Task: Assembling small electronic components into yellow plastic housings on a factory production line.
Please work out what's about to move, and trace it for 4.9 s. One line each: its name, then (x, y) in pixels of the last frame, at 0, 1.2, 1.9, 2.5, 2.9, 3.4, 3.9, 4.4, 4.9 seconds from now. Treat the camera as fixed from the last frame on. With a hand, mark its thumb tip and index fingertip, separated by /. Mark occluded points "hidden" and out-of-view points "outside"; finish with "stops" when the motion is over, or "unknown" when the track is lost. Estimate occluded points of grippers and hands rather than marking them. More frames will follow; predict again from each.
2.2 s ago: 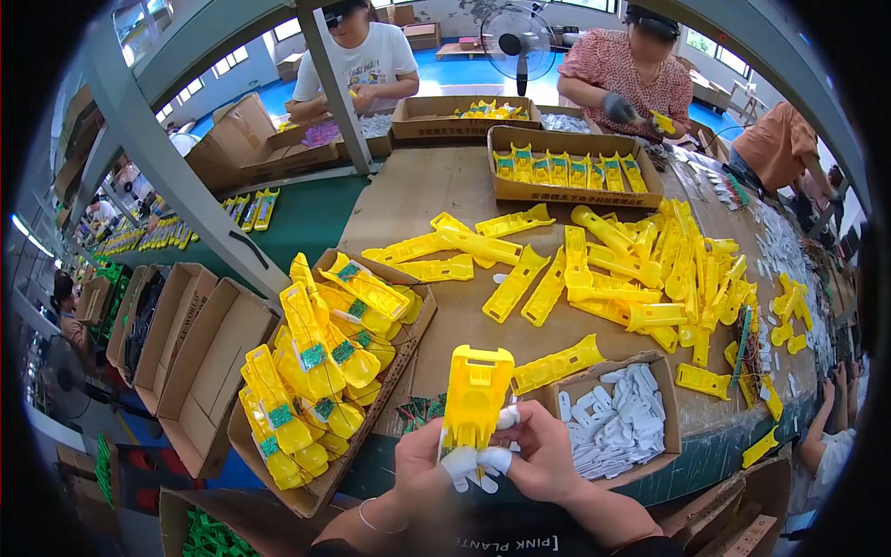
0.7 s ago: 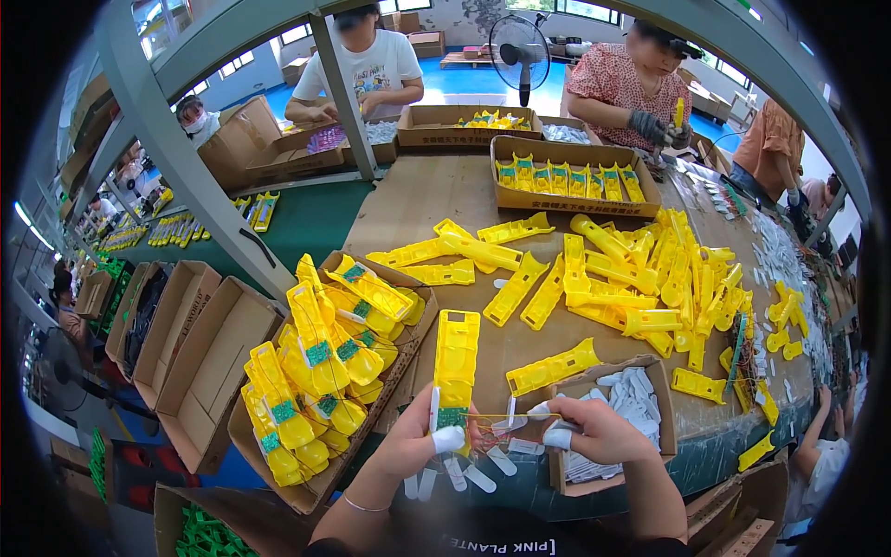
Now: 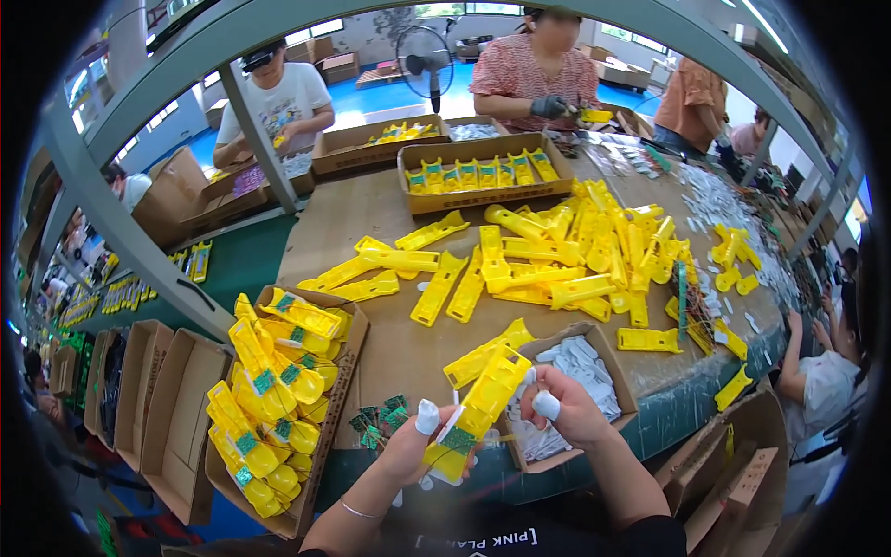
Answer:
yellow plastic housing: (477, 412) (795, 281) (767, 348) hidden hidden hidden hidden hidden hidden
yellow plastic housing: (486, 354) (486, 354) (486, 354) (486, 354) (485, 361) (449, 391) (433, 396) (430, 407) (424, 415)
green circuit board with wires: (458, 440) (796, 264) hidden hidden hidden hidden hidden hidden hidden
left hand: (425, 400)/(477, 418) (404, 358)/(430, 353) (405, 375)/(415, 368) (466, 420)/(464, 410) (427, 410)/(426, 396) (463, 423)/(461, 385) (449, 447)/(436, 393) (452, 454)/(415, 392) (450, 459)/(410, 399)
right hand: (530, 394)/(518, 386) (796, 303)/(794, 296) (757, 348)/(754, 344) (666, 316)/(665, 311) (512, 327)/(501, 326) (466, 421)/(464, 410) (545, 395)/(539, 389) (449, 434)/(451, 415) (441, 440)/(443, 425)

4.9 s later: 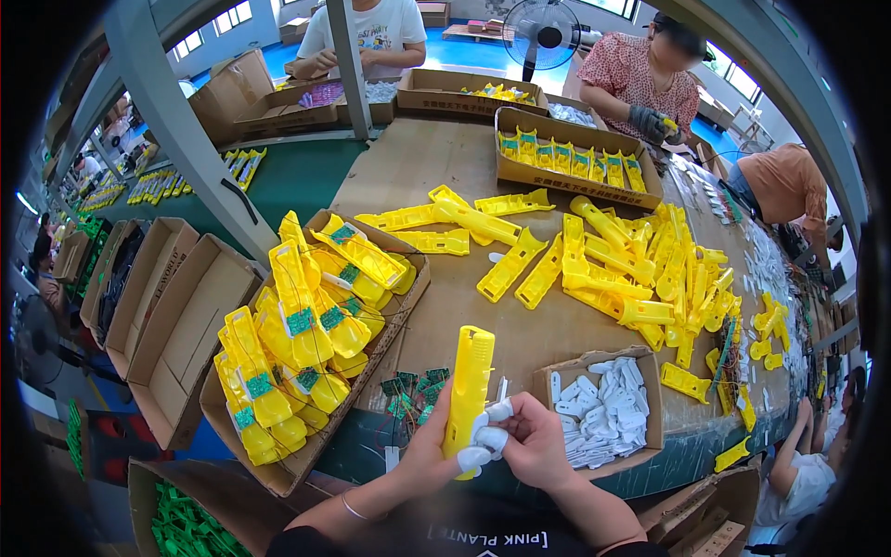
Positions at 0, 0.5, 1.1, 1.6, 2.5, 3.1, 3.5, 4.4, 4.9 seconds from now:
yellow plastic housing: (468, 397) (375, 386) (423, 373) (438, 372) (448, 380) (455, 367) (479, 388) (457, 373) (470, 384)
green circuit board with wires: hidden hidden (473, 401) (451, 417) (439, 420) (452, 409) (451, 411) (451, 416) (471, 428)
small white plastic piece: (479, 426) (382, 406) (430, 403) (422, 396) (430, 401) hidden hidden (437, 397) (451, 430)
left hand: (487, 453)/(457, 376) (390, 420)/(389, 384) (443, 420)/(443, 376) (412, 402)/(445, 383) (419, 406)/(447, 387) (448, 417)/(464, 384) (469, 441)/(472, 404) (426, 390)/(465, 375) (480, 446)/(478, 400)
right hand: (484, 431)/(490, 415) (476, 374)/(478, 365) (487, 406)/(488, 392) (466, 420)/(471, 404) (457, 438)/(458, 424) (480, 429)/(480, 412) (484, 444)/(490, 415) (568, 379)/(573, 356) (485, 451)/(504, 433)

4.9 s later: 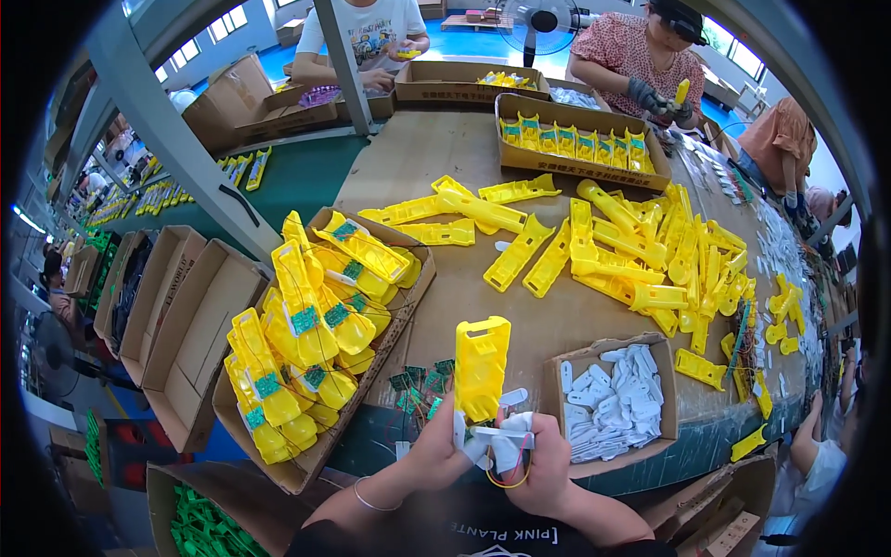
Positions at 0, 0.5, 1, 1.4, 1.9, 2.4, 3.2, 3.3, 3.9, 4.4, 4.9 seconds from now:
yellow plastic housing: (479, 379) (464, 381) (473, 377) (474, 382) (463, 383) (474, 382) (478, 396) (488, 403) (499, 426) (366, 398) (218, 409)
green circuit board with wires: (479, 423) (478, 423) (477, 423) hidden hidden hidden (467, 433) (474, 442) (472, 463) (333, 456) (234, 433)
small white plastic piece: (459, 426) (457, 431) (457, 424) (461, 428) (454, 434) (460, 431) (454, 411) (460, 430) (463, 449) (360, 442) (221, 433)
left hand: (489, 441)/(486, 395) (491, 441)/(475, 403) (482, 442)/(484, 396) (490, 443)/(479, 401) (485, 443)/(478, 402) (492, 446)/(482, 404) (447, 405)/(491, 398) (472, 438)/(498, 403) (475, 477)/(490, 405) (389, 465)/(380, 397) (246, 432)/(215, 395)
right hand: (493, 446)/(512, 428) (477, 452)/(506, 427) (483, 448)/(508, 423) (477, 454)/(501, 428) (478, 454)/(502, 427) (476, 453)/(497, 428) (550, 393)/(562, 387) (542, 388)/(556, 385) (536, 394)/(531, 360) (384, 382)/(367, 336) (340, 264)/(330, 233)

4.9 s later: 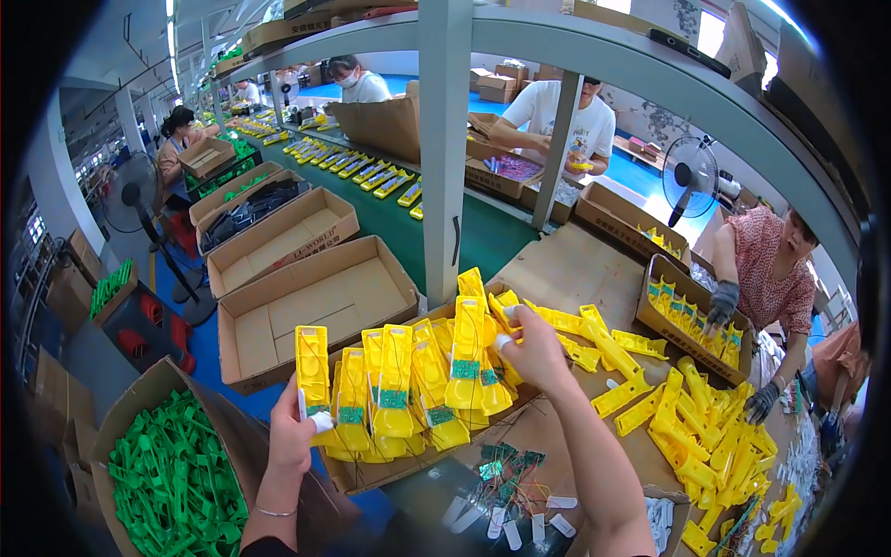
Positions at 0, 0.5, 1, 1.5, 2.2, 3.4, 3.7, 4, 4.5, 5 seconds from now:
yellow plastic housing: (315, 383) (323, 402) (321, 413) (312, 431) (451, 388) hidden hidden hidden hidden hidden
cardboard tray of yellow housings: (425, 390) (425, 390) (432, 388) (434, 394) (531, 337) (560, 275) stops
empty cardboard tray: (317, 313) (317, 313) (317, 313) (317, 313) (317, 313) (384, 396) (391, 415) (394, 398) (396, 374) (396, 374)
yellow plastic housing: hidden hidden hidden hidden hidden (608, 404) (606, 429) (593, 452) (553, 478) (543, 472)
green circuit board with wires: (317, 412) (320, 420) (322, 428) (316, 442) (462, 393) hidden hidden hidden hidden hidden
left hand: (332, 418)/(319, 369) (291, 392)/(297, 381) (302, 412)/(306, 403) (314, 444)/(313, 431) (453, 402)/(447, 389) (401, 461)/(408, 458) (422, 464)/(432, 452) (413, 447)/(420, 444) (529, 494)/(551, 480) (536, 498)/(537, 458)
right hand: (503, 334)/(508, 306) (530, 340)/(534, 328) (495, 319)/(500, 302) (552, 341)/(553, 311) (619, 372)/(629, 363) (599, 385)/(618, 375) (605, 399)/(608, 393) (594, 425)/(601, 412) (555, 453)/(569, 433) (629, 519)/(627, 513)

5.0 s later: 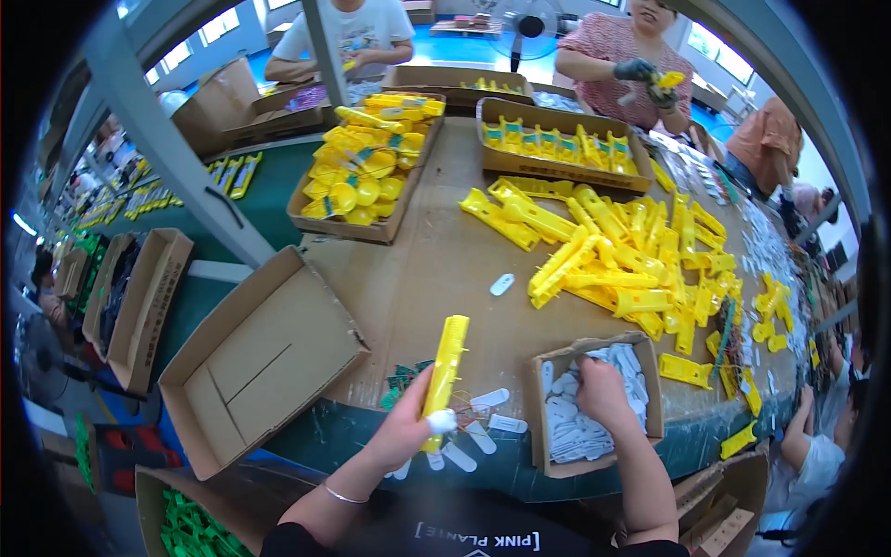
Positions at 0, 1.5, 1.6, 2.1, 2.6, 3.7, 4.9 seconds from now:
yellow plastic housing: (444, 382) (458, 391) (471, 392) (452, 394) (445, 388) (476, 423) (410, 187)
left hand: (449, 414)/(434, 367) (457, 444)/(426, 375) (456, 442)/(418, 376) (448, 443)/(410, 395) (433, 435)/(404, 390) (454, 469)/(434, 413) (483, 497)/(494, 248)
right hand: (588, 380)/(582, 374) (464, 434)/(468, 408) (460, 425)/(471, 400) (509, 400)/(502, 387) (493, 430)/(504, 399) (463, 461)/(458, 429) (615, 441)/(626, 431)

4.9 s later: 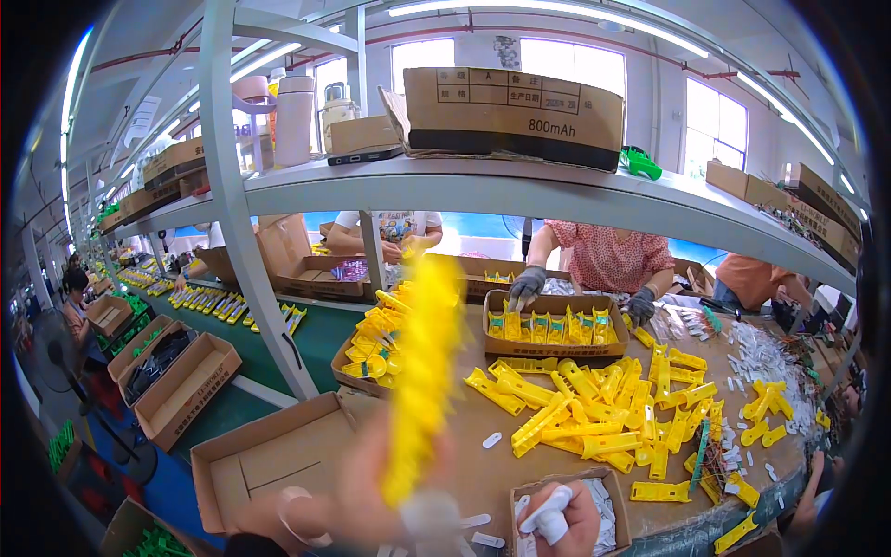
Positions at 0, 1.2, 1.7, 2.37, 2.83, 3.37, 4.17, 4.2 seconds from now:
yellow plastic housing: (422, 376) (486, 441) (485, 480) (463, 468) (442, 508) (436, 522) (394, 479) (390, 480)
small white plastic piece: (543, 512) (551, 496) (563, 464) (520, 514) (453, 526) (442, 541) (398, 494) (394, 496)
left hand: (432, 462)/(443, 393) (457, 446)/(462, 442) (460, 465)/(477, 455) (451, 487)/(464, 480) (447, 541)/(440, 497) outside/(430, 507) (403, 501)/(404, 473) (402, 502)/(404, 474)
right hand: (542, 513)/(552, 508) (548, 497)/(553, 485) (556, 471)/(567, 466) (517, 521)/(527, 506) (457, 529)/(463, 519) (442, 544)/(446, 534) (452, 497)/(452, 489) (453, 499)/(453, 491)

